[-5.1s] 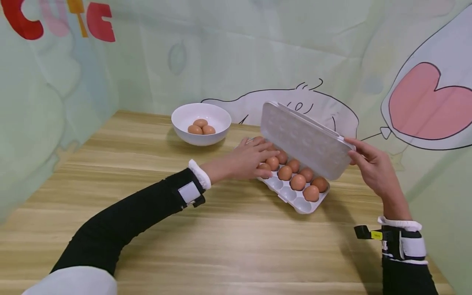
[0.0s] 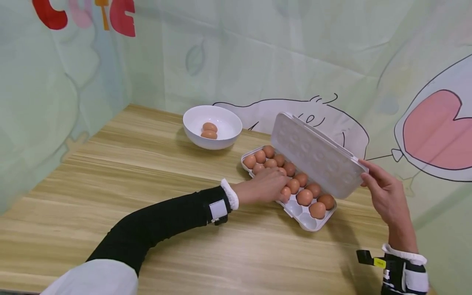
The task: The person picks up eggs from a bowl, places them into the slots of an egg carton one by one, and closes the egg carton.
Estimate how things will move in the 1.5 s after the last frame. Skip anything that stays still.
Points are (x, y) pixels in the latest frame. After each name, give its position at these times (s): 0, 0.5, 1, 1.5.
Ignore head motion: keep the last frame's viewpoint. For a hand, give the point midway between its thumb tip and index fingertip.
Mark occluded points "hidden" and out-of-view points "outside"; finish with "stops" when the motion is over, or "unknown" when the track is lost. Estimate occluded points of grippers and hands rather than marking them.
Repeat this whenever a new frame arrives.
left hand: (273, 194) (276, 190) (273, 167) unknown

